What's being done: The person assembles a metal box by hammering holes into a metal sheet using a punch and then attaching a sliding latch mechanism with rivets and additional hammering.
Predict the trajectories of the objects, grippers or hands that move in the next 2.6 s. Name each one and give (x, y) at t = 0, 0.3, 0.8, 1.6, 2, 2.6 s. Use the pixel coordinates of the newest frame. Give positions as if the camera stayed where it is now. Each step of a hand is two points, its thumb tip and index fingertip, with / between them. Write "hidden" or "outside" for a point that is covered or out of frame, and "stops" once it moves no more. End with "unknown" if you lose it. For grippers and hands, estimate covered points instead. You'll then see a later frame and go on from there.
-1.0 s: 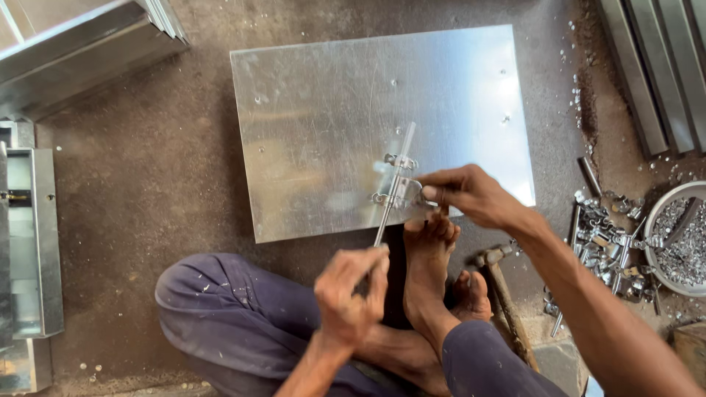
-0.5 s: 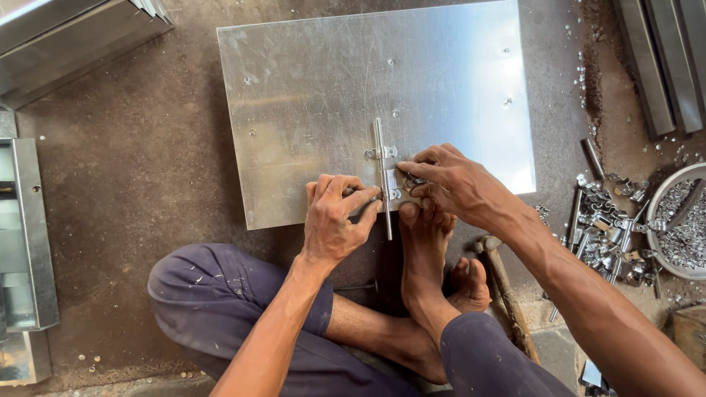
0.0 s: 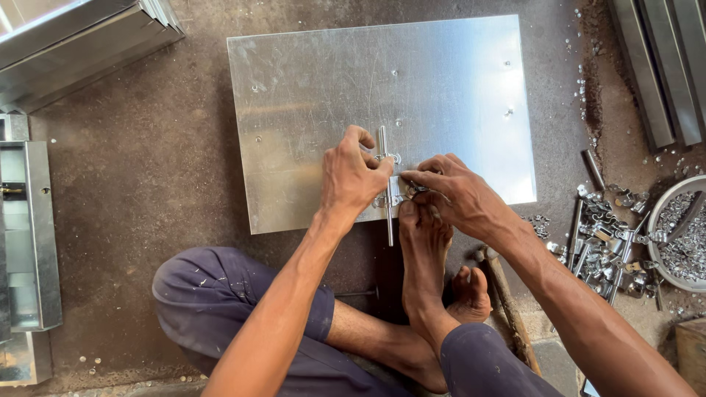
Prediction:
white-tipped marking pen: hidden hidden hidden (414, 210) (407, 208) (396, 209)
left hand: (383, 159)/(369, 144) (384, 139)/(363, 122) (391, 203)/(374, 122) (390, 204)/(376, 132) stops
right hand: (431, 196)/(404, 173) (436, 203)/(426, 179) (504, 210)/(516, 217) (405, 215)/(405, 200) (403, 218)/(402, 201) (393, 213)/(390, 199)

